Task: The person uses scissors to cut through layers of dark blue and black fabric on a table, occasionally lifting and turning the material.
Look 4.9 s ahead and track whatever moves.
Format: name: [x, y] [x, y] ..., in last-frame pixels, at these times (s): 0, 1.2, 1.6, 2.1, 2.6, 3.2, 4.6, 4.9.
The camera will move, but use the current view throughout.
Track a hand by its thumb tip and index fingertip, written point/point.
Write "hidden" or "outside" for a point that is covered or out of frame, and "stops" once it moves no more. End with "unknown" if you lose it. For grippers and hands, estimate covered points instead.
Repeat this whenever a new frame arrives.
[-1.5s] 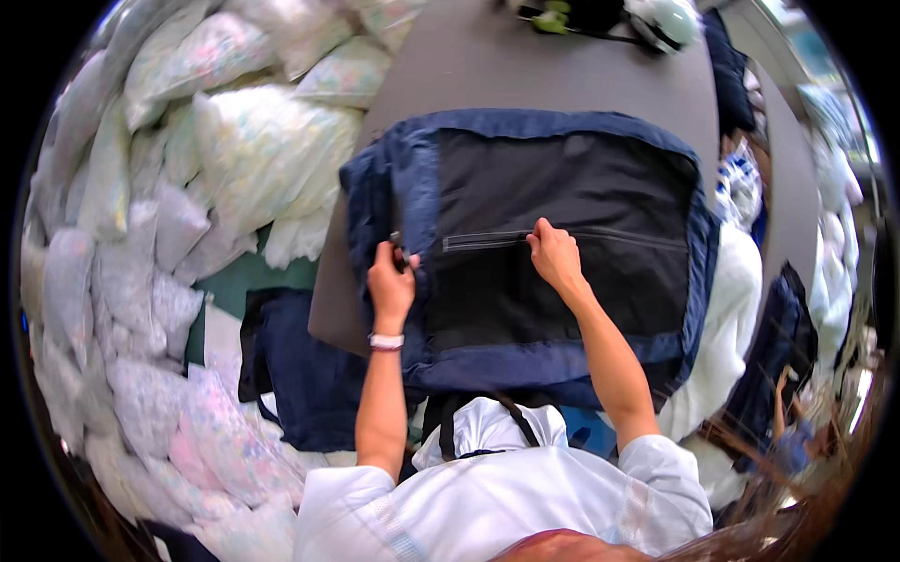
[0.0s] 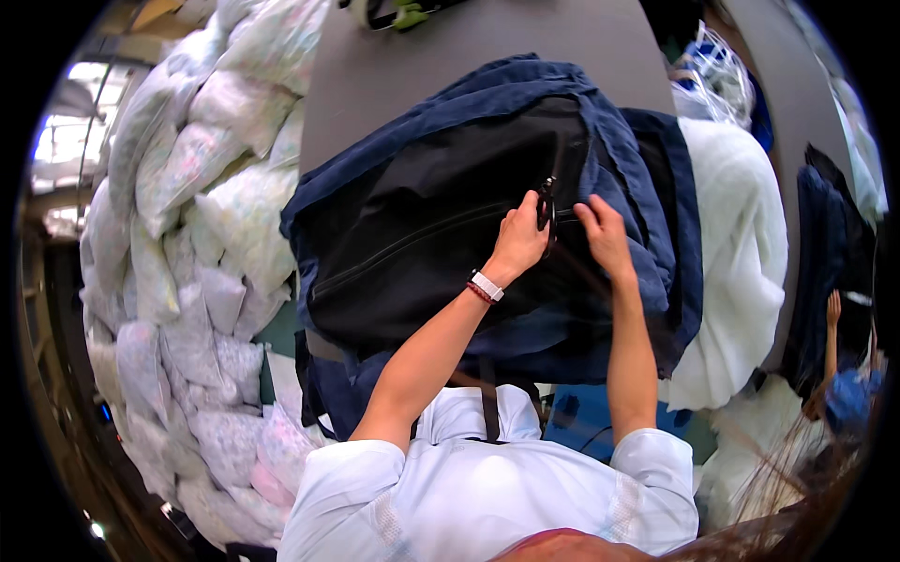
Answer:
black-handled scissors: [546, 201] [306, 326] [297, 337] [289, 338] [283, 349] [293, 336] [379, 284] [403, 293]
navy and black zippered cover: [471, 225] [393, 276] [422, 275] [445, 252] [439, 277] [442, 275] [469, 259] [482, 274]
left hand: [549, 215]/[542, 207] [317, 341]/[313, 333] [298, 361]/[304, 349] [282, 357]/[269, 347] [287, 360]/[283, 365] [294, 351]/[303, 347] [389, 295]/[386, 299] [412, 303]/[406, 305]
right hand: [581, 202]/[592, 215] [341, 319]/[335, 330] [326, 320]/[319, 316] [313, 307]/[303, 301] [309, 320]/[303, 315] [308, 324]/[308, 329] [361, 297]/[368, 302] [362, 319]/[365, 329]

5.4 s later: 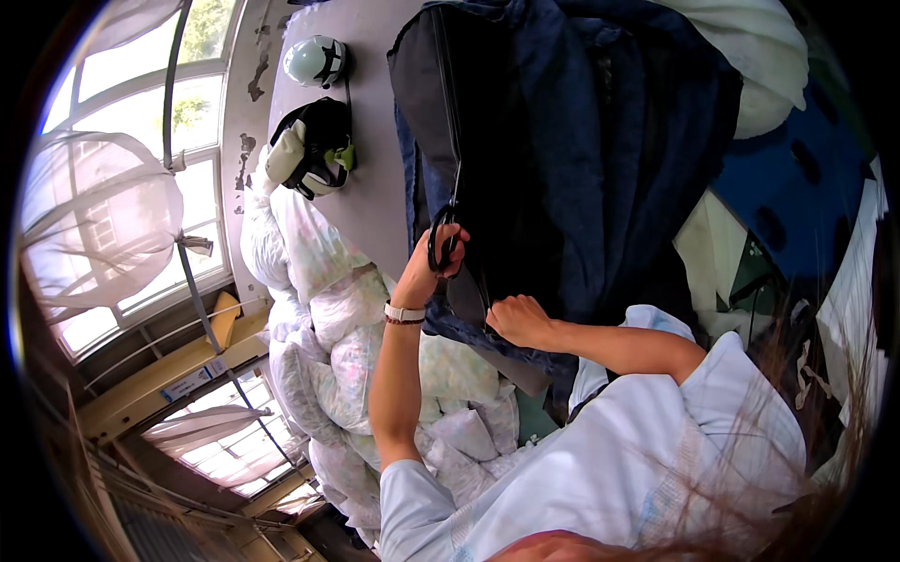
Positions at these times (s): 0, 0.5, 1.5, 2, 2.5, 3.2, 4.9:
black-handled scissors: [447, 222] [440, 201] [445, 170] [449, 146] [441, 137] [465, 126] [464, 69]
navy and black zippered cover: [513, 176] [511, 166] [514, 152] [514, 154] [510, 151] [510, 135] hidden
left hand: [451, 225]/[465, 240] [449, 196]/[465, 216] [459, 164]/[463, 182] [455, 139]/[473, 157] [451, 131]/[452, 153] [475, 125]/[482, 136] [476, 72]/[479, 71]
right hand: [490, 315]/[506, 320] [493, 300]/[509, 308] [500, 310]/[509, 312] [500, 303]/[513, 304] [502, 301]/[514, 303] [485, 161]/[494, 171] unknown

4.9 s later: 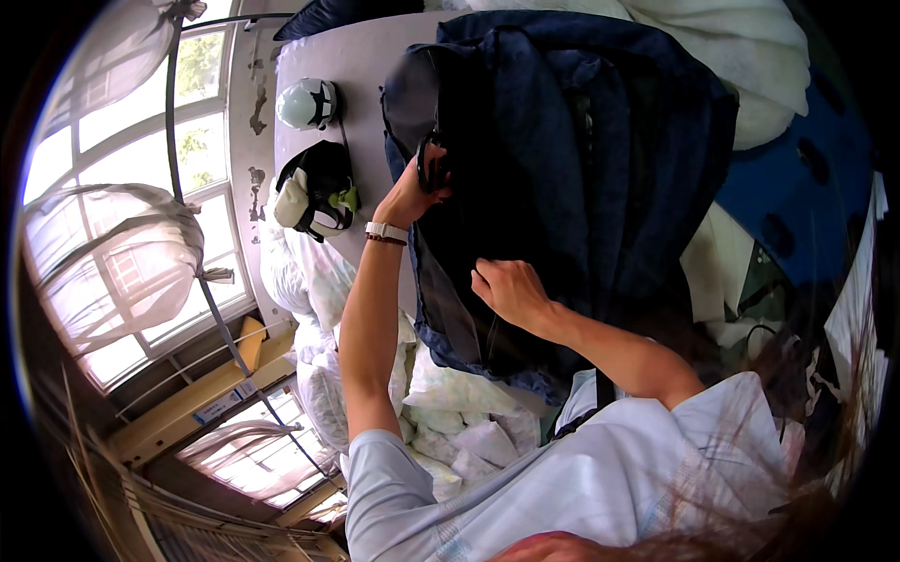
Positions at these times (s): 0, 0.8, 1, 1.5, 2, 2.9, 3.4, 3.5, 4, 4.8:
black-handled scissors: [430, 155] [448, 139] [449, 131] [437, 106] [457, 106] [412, 288] [474, 356] [461, 353] [358, 483] [590, 439]
navy and black zippered cover: hidden [497, 205] [499, 204] [499, 205] [507, 200] [486, 215] [505, 251] [506, 254] [288, 396] [540, 262]
left hand: [442, 157]/[445, 154] [459, 155]/[462, 147] [464, 143]/[466, 132] [445, 108]/[448, 106] [465, 121]/[468, 117] [423, 287]/[426, 284] [467, 342]/[477, 347] [457, 338]/[461, 348] [350, 472]/[348, 474] [597, 428]/[598, 427]

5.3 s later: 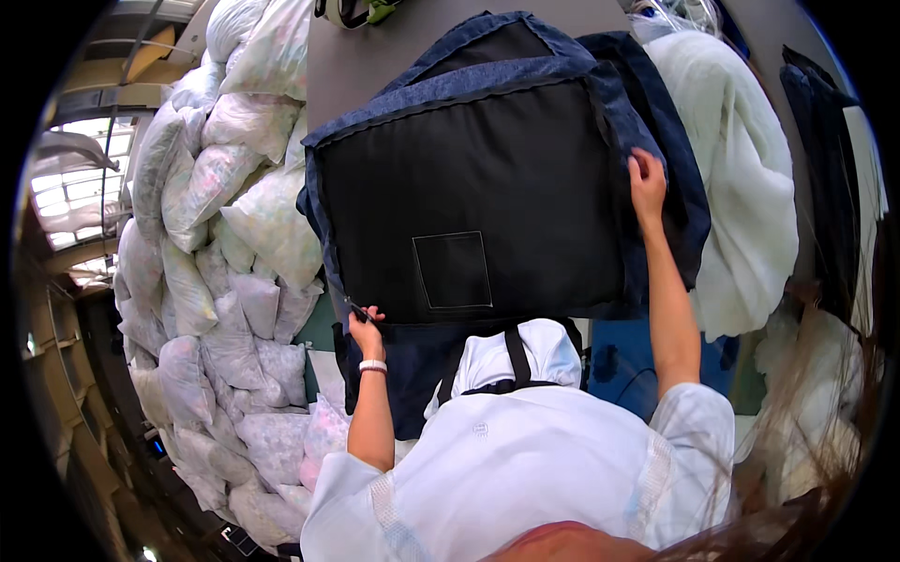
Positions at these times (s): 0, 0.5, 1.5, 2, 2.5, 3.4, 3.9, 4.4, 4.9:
black-handled scissors: [357, 311] [425, 240] [400, 216] [443, 359] [382, 274] [256, 295] [267, 244] [302, 405] [304, 271]
navy and black zippered cover: [471, 204] [465, 202] [488, 217] [450, 222] [447, 239] [369, 311] [400, 315] [391, 276] [388, 286]
left hand: [372, 305]/[367, 308] [450, 233]/[442, 232] [424, 215]/[418, 218] [456, 356]/[464, 349] [398, 280]/[386, 287] [301, 302]/[272, 284] [289, 279]/[281, 232] [312, 398]/[313, 397] [323, 263]/[310, 264]
right hand: [633, 161]/[639, 155] [593, 147]/[596, 144] [680, 164]/[682, 158] [428, 234]/[424, 220] [439, 367]/[434, 360] [370, 274]/[370, 271] [392, 282]/[396, 277] [461, 158]/[455, 161] [384, 254]/[381, 247]

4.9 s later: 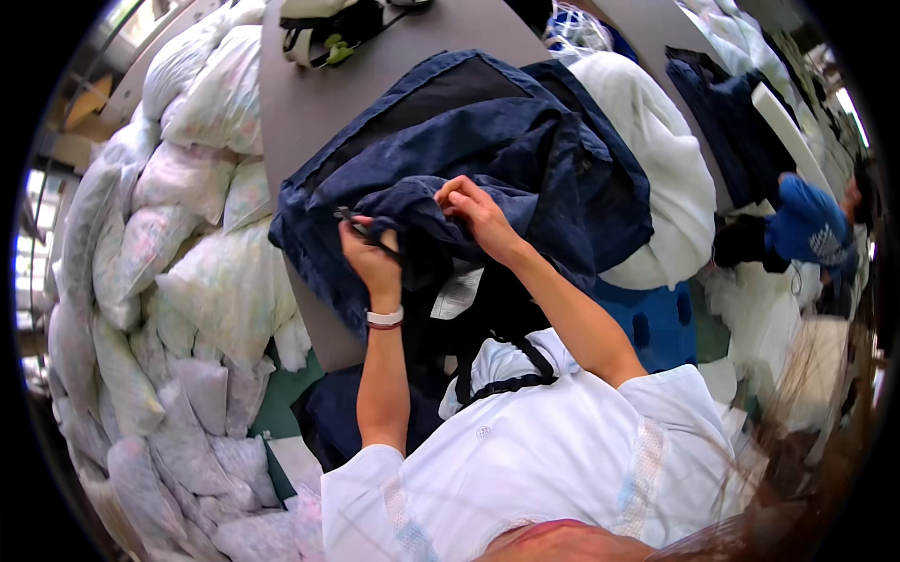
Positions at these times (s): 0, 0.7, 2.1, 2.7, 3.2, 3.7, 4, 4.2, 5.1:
black-handled scissors: [363, 230] [155, 227] [189, 251] [371, 198] [378, 182] [398, 200] [259, 470] [294, 561] outside
navy and black zippered cover: [471, 225] [456, 230] [510, 168] [492, 248] [493, 245] [514, 228] [473, 300] [461, 342] [322, 533]
left hand: [390, 216]/[372, 220] [184, 180]/[181, 177] [214, 267]/[208, 238] [373, 207]/[358, 202] [402, 191]/[397, 175] [442, 193]/[414, 196] [310, 389]/[266, 376] [297, 511]/[272, 517] outside
right hand: [455, 201]/[447, 198] [634, 251]/[637, 260] [716, 172]/[721, 163] [651, 270]/[649, 268] [418, 218]/[417, 189] [498, 223]/[499, 210] [556, 180]/[553, 170] [536, 207]/[533, 201] [339, 447]/[328, 444]

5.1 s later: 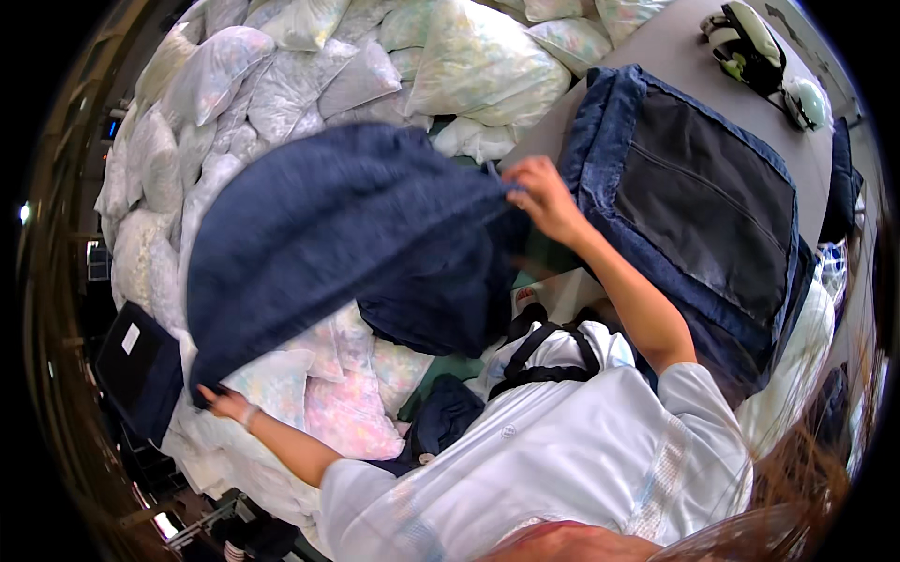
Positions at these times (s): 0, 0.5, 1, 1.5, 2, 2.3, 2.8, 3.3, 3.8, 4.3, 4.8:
black-handled scissors: [211, 395] [483, 282] [591, 172] [540, 147] [708, 239] [760, 287] [755, 282] [586, 94] [589, 139] [618, 135] [648, 140]
navy and black zippered cover: [330, 232] [472, 235] stops
navy and black zippered cover: [696, 204] [696, 204] [699, 211] [691, 230] [655, 234] [683, 233] [681, 236] [674, 228] [680, 220] [689, 222] [692, 232]
left hand: [201, 379]/[198, 378] [503, 286]/[497, 283] [597, 190]/[587, 180] [550, 157]/[543, 154] [713, 252]/[711, 246] [756, 299]/[757, 290] [757, 297]/[755, 288] [592, 111]/[588, 102] [601, 152]/[589, 148] [624, 147]/[614, 136] [656, 155]/[649, 147]
right hand: [515, 196]/[513, 183] [631, 288]/[631, 286] [773, 309]/[784, 329] [771, 356]/[767, 366] [752, 320]/[748, 330] [773, 329]/[765, 325] [779, 328]/[771, 330] [784, 327]/[781, 333] [608, 143]/[618, 145] [635, 140]/[637, 152] [671, 161]/[669, 173]

